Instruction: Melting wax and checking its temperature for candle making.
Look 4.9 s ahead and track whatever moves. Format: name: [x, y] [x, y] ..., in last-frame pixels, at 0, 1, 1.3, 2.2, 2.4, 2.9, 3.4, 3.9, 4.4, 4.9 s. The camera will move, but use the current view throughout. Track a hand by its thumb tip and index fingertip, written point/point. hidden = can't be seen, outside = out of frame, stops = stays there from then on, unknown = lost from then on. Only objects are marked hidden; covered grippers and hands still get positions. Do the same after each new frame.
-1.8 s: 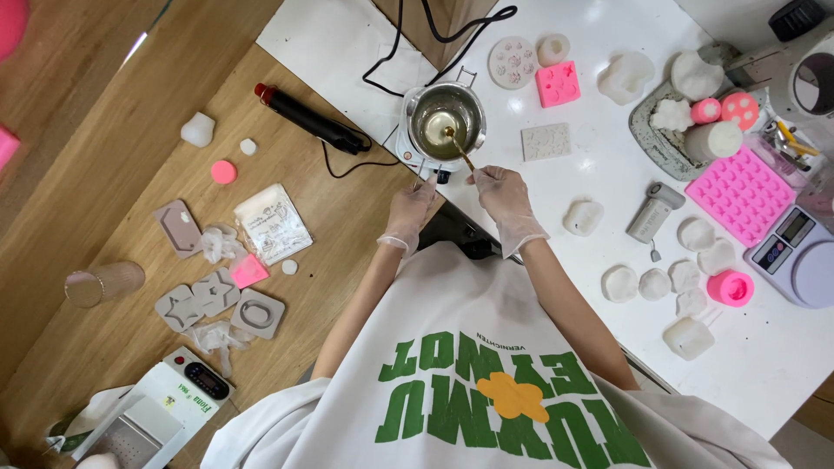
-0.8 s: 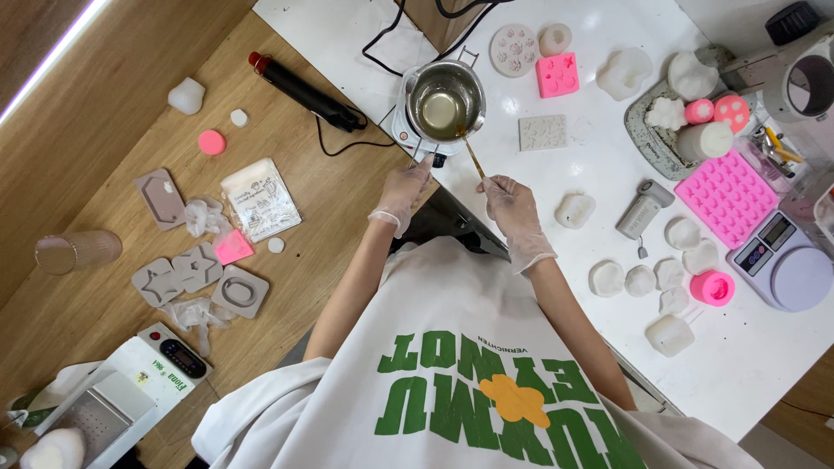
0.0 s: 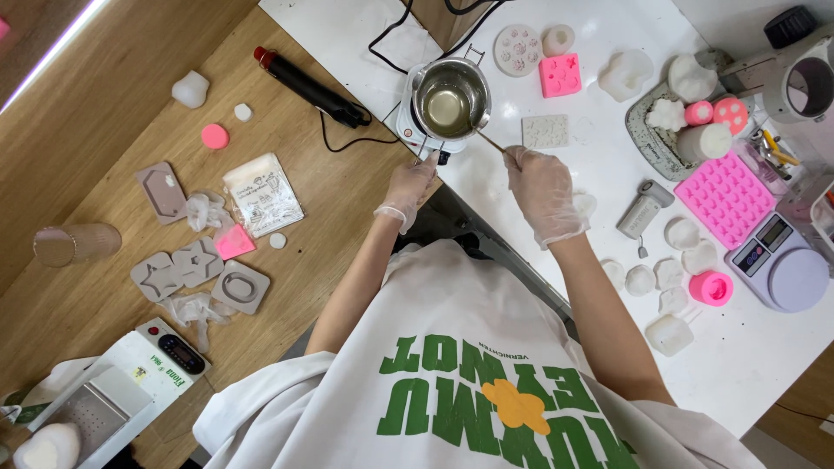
long gold stirring spoon: [491, 142] [487, 127] [483, 128] [475, 132] [480, 135] [486, 147] [489, 153] [468, 135] [471, 137] [477, 155]
right hand: [509, 162]/[506, 157] [513, 140]/[504, 137] [499, 129]/[497, 121] [492, 152]/[484, 159] [493, 156]/[485, 164] [500, 173]/[492, 181] [504, 176]/[494, 182] [483, 157]/[482, 146] [480, 167]/[482, 156] [489, 188]/[489, 172]

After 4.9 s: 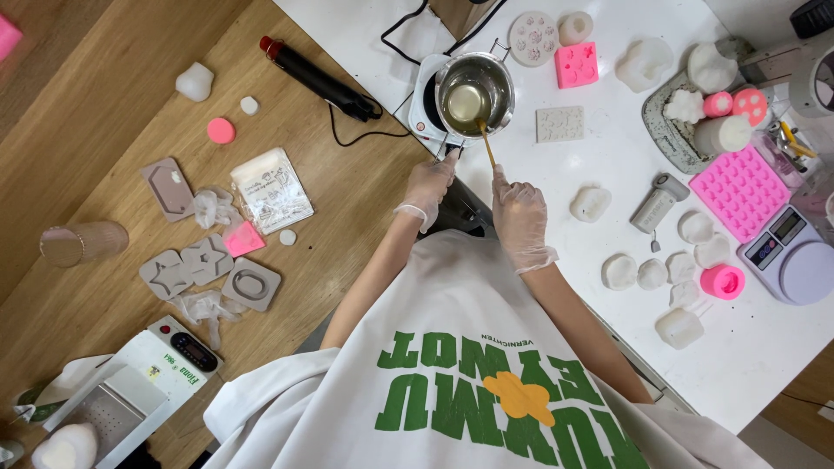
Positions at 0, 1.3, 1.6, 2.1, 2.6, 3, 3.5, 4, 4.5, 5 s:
small steel melting pot: [474, 94] [462, 94] [466, 91] [469, 92] [468, 92] [461, 96] [460, 89] stops
long gold stirring spoon: [489, 149] [494, 112] [487, 119] [493, 109] [485, 97] [482, 100] [500, 130] [472, 128] [489, 132] [460, 127]
left hand: [454, 154]/[452, 178] [443, 152]/[443, 173] [453, 150]/[445, 172] [455, 151]/[451, 176] [446, 149]/[444, 170] [445, 152]/[442, 174] [442, 149]/[439, 174] [444, 144]/[443, 170] stops
right hand: [501, 182]/[502, 166] [516, 92]/[514, 102] [509, 102]/[501, 125] [521, 98]/[506, 115] [507, 91]/[497, 93] [506, 97]/[494, 103] [525, 150]/[512, 144] [497, 151]/[486, 145] [510, 157]/[499, 150] [483, 154]/[474, 140]

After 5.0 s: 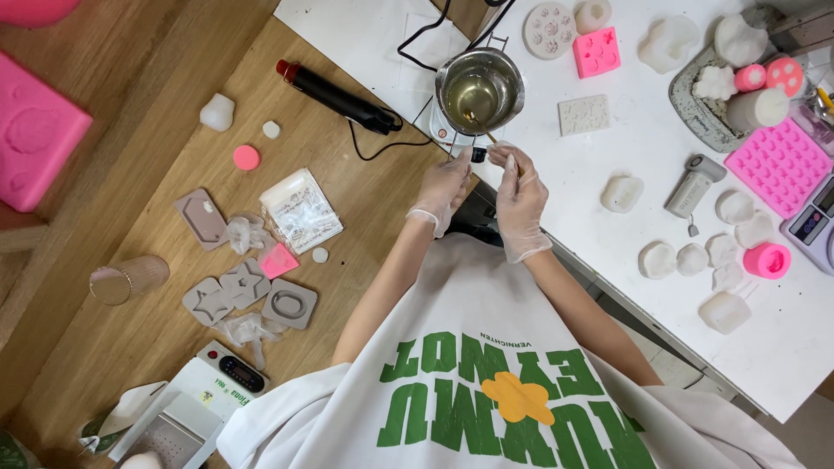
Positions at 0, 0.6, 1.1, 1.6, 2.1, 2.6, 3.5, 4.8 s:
small steel melting pot: [480, 91] [483, 105] [483, 103] [485, 107] [489, 108] [488, 108] [484, 114] [489, 115]
long gold stirring spoon: [489, 134] [500, 124] [504, 134] [507, 124] [513, 126] [507, 122] [509, 112] [516, 96]
left hand: [467, 149]/[470, 174] [465, 162]/[466, 185] [465, 161]/[464, 184] [466, 168]/[463, 188] [465, 169]/[459, 181] [462, 171]/[459, 181] [465, 171]/[459, 192] [470, 169]/[463, 192]
right hand: [514, 159]/[504, 146] [521, 121]/[507, 131] [525, 121]/[510, 133] [536, 108]/[523, 123] [537, 113]/[528, 132] [534, 111]/[524, 126] [536, 85]/[526, 102] [533, 73]/[531, 87]

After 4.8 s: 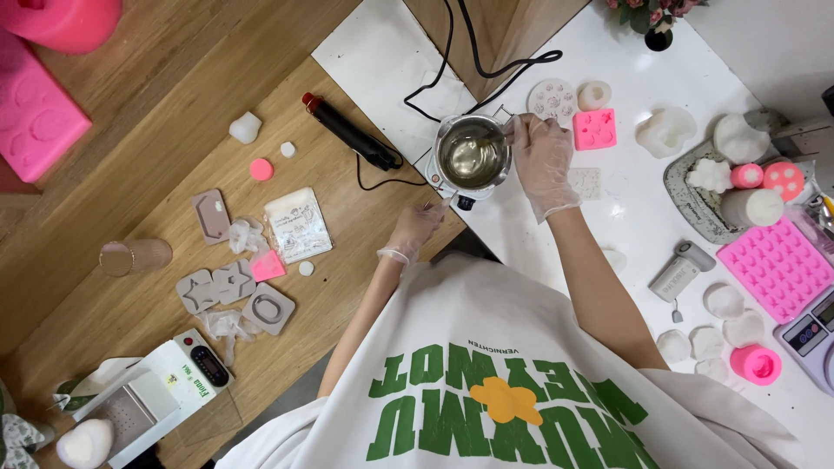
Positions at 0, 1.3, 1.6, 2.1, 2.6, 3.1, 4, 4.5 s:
long gold stirring spoon: [495, 139] [498, 151] [494, 142] [501, 145] [495, 167] [492, 167] [501, 150] [490, 139]
right hand: [512, 121]/[510, 134] [507, 133]/[508, 148] [506, 130]/[503, 145] [510, 141]/[511, 147] [510, 172]/[506, 168] [510, 172]/[504, 165] [514, 136]/[509, 150] [503, 126]/[504, 142]

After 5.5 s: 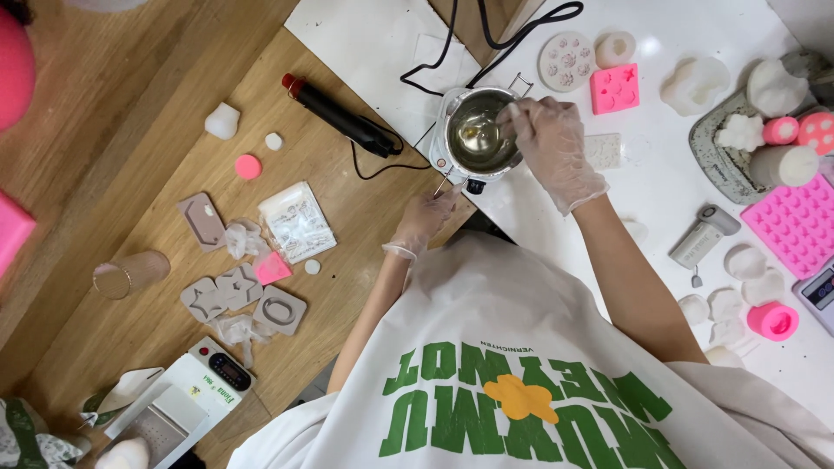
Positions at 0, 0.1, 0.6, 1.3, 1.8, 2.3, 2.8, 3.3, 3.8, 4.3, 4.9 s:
long gold stirring spoon: [493, 126] [508, 124] [510, 114] [506, 112] [489, 121] [493, 116] [506, 116] [511, 117] [517, 119] [515, 118] [509, 135]
right hand: [514, 102]/[516, 115] [519, 99]/[521, 116] [529, 95]/[520, 112] [528, 89]/[522, 107] [513, 95]/[507, 110] [495, 106]/[494, 122] [527, 89]/[519, 107] [523, 101]/[524, 113] [539, 105]/[530, 121] [541, 106]/[529, 121] [526, 113]/[527, 126]

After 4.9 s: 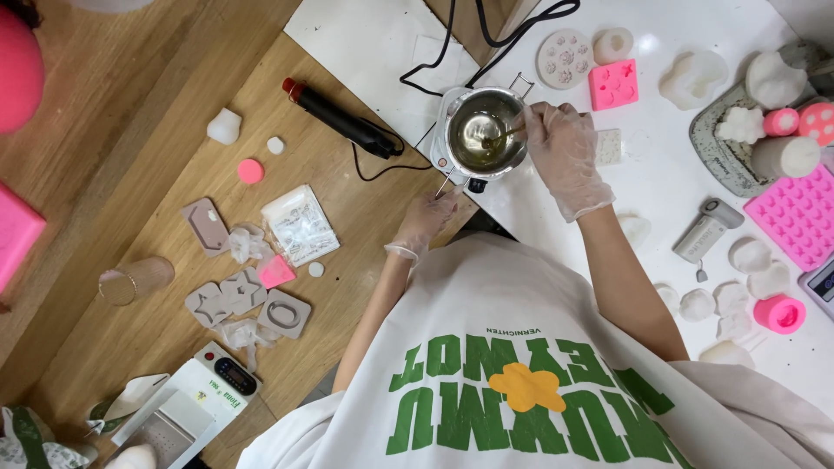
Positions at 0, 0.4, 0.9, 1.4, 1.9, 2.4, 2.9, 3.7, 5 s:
small steel melting pot: [489, 132] [488, 131] [486, 131] [481, 130] [478, 127] [470, 110] [468, 103] [454, 107] [465, 115]
long gold stirring spoon: [507, 134] [508, 132] [508, 122] [486, 127] [492, 111] [493, 95] [490, 88] [494, 99] [482, 107]
left hand: [459, 187]/[452, 208] [459, 188]/[452, 209] [456, 189]/[450, 210] [456, 186]/[450, 208] [453, 181]/[446, 203] [446, 167]/[437, 189] [444, 164]/[434, 180] [431, 164]/[421, 176] [440, 173]/[433, 189]
right hand: [523, 112]/[525, 124] [517, 108]/[522, 116] [521, 104]/[523, 116] [509, 108]/[504, 112] [503, 103]/[506, 105] [507, 88]/[512, 89] [514, 79]/[509, 82] [510, 73]/[511, 89] [497, 82]/[497, 96]

